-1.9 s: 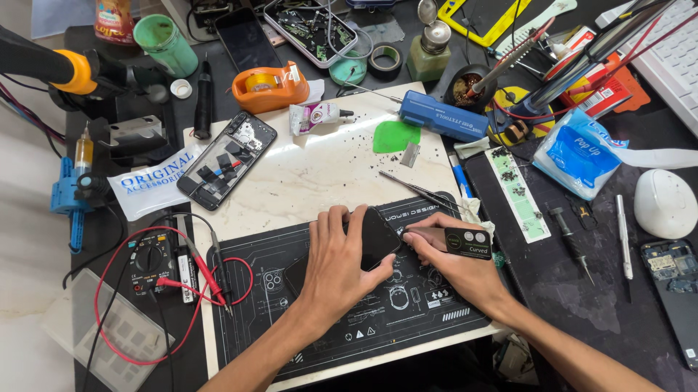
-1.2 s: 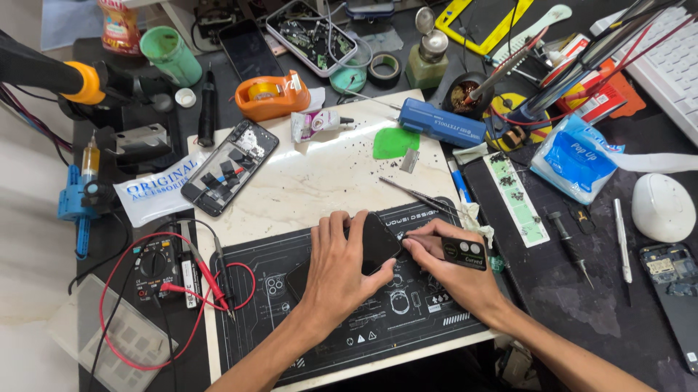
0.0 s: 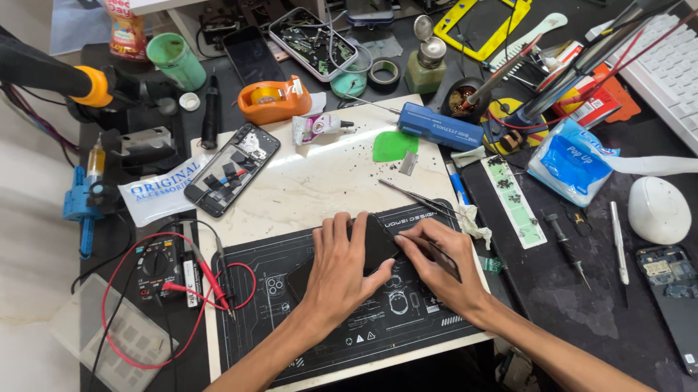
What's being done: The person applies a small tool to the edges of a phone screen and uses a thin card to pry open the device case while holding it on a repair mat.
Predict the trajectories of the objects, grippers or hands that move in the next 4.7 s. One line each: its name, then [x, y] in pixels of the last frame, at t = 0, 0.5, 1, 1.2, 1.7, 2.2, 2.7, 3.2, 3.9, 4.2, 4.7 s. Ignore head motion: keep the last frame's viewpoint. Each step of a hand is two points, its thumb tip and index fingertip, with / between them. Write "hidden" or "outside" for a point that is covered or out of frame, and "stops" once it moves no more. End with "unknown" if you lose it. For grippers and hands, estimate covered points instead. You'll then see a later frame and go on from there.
black smartphone: [372, 247] [372, 248] [369, 249] [372, 248] [370, 247] [370, 248] [371, 248] [372, 247] [365, 252] [363, 268] [379, 270]
thin metal pry card with black label: [435, 255] [432, 255] [438, 259] [433, 250] [435, 256] [434, 258] [435, 256] [461, 246] [471, 241] stops
left hand: [390, 266]/[362, 215] [389, 268]/[360, 217] [389, 267]/[360, 215] [389, 267]/[361, 214] [387, 265]/[360, 213] [388, 265]/[360, 215] [389, 266]/[361, 216] [391, 266]/[362, 214] [400, 252]/[368, 204] [381, 223]/[376, 208] [377, 223]/[370, 206]
right hand: [401, 242]/[402, 240] [401, 244]/[402, 239] [403, 245]/[404, 246] [401, 239]/[401, 237] [401, 244]/[406, 246] [401, 244]/[405, 245] [403, 245]/[406, 244] [415, 235]/[415, 235] [424, 226]/[423, 230] stops

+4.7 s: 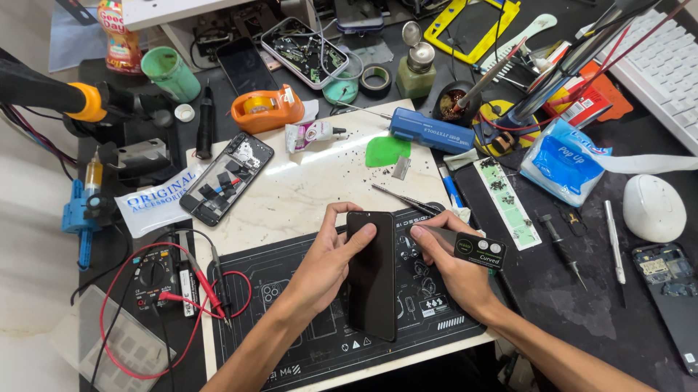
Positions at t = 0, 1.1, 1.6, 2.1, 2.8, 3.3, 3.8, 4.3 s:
black smartphone: [372, 275] [393, 274] [394, 275] [394, 278] [394, 280] stops
thin metal pry card with black label: [464, 246] [441, 239] [433, 238] [427, 249] [421, 247] [408, 241] [437, 262] [410, 246]
left hand: [369, 228]/[362, 212] [371, 252]/[357, 230] [371, 251]/[354, 231] [359, 240]/[353, 230] stops
right hand: [414, 231]/[416, 236] [396, 241]/[401, 236] [392, 238]/[396, 232] [388, 242]/[392, 238] [383, 239]/[387, 239] [373, 232]/[378, 231] [397, 251]/[403, 252] [374, 235]/[382, 235]

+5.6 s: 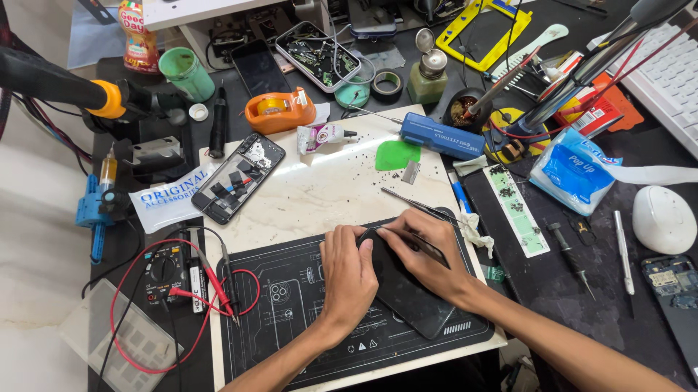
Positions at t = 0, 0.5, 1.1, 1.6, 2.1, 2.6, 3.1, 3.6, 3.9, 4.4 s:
black smartphone: [405, 284] [406, 285] [399, 279] [399, 281] [398, 278] [397, 279] [386, 270] stops
thin metal pry card with black label: [420, 244] [427, 246] [474, 292] [423, 250] [489, 305] [449, 273] [419, 247] [482, 299] [459, 279] [405, 234]
left hand: [369, 241]/[364, 235] [369, 241]/[365, 234] [363, 238]/[359, 232] [361, 239]/[358, 237] [360, 238]/[357, 235] [358, 237]/[355, 234] [349, 228]/[347, 227] stops
right hand: [385, 233]/[391, 234] [390, 241]/[396, 241] [433, 276]/[440, 276] [387, 239]/[395, 240] [445, 288]/[451, 289] [409, 259]/[415, 258] [383, 238]/[394, 238] [438, 284]/[445, 284] [419, 263]/[425, 263] [372, 224]/[384, 225]

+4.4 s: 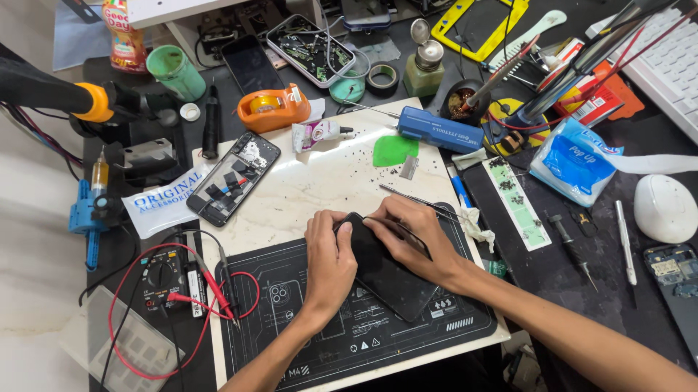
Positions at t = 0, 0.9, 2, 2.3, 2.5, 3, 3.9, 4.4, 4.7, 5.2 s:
black smartphone: [386, 268] [390, 268] [385, 265] [382, 266] [384, 271] [383, 268] [386, 269] [386, 268] [387, 269] [404, 270]
thin metal pry card with black label: [402, 233] [493, 294] [473, 271] [447, 258] [399, 224] [421, 240] [395, 223] [400, 223] [402, 222] [458, 230]
left hand: [347, 225]/[345, 224] [346, 225]/[344, 225] [360, 232]/[346, 222] [360, 233]/[345, 222] [359, 233]/[343, 223] [358, 233]/[343, 223] [358, 233]/[344, 224] [359, 232]/[345, 223] [360, 233]/[349, 224] [398, 253]/[389, 217]
right hand: [369, 224]/[381, 224] [447, 276]/[453, 281] [428, 270]/[432, 270] [405, 251]/[411, 256] [363, 223]/[368, 221] [384, 239]/[393, 241] [360, 220]/[365, 220] [366, 223]/[370, 223] [365, 222]/[370, 220] [405, 223]/[410, 224]

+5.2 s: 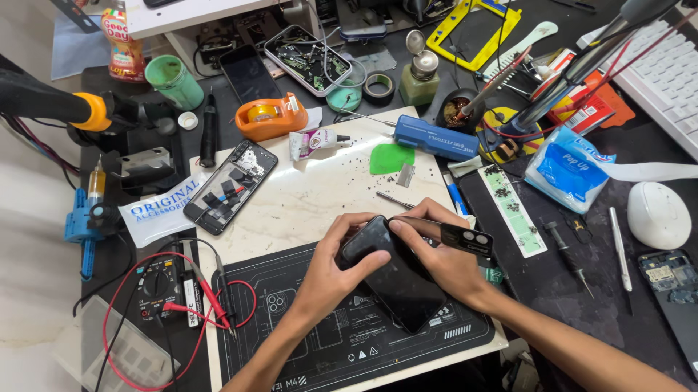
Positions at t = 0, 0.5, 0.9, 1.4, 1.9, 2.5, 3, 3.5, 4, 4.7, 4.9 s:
black smartphone: [395, 274] [405, 271] [384, 270] [374, 270] [367, 273] [366, 278] [366, 280] [368, 282] [368, 278] [358, 271] [365, 266]
thin metal pry card with black label: [447, 234] [463, 234] [467, 233] [462, 236] [461, 236] [461, 238] [474, 229] [477, 237] [475, 242] stops
left hand: [388, 257]/[379, 222] [390, 266]/[390, 211] [376, 246]/[371, 207] [373, 243]/[364, 199] [365, 244]/[361, 197] [370, 245]/[372, 208] [368, 248]/[370, 213] [370, 253]/[374, 220] [373, 250]/[378, 219] [364, 230]/[378, 206] [366, 225]/[383, 201]
right hand: [395, 228]/[400, 228] [408, 226]/[413, 226] [413, 223]/[420, 227] [409, 226]/[422, 239] [410, 238]/[422, 247] [414, 243]/[423, 253] [423, 243]/[436, 254] stops

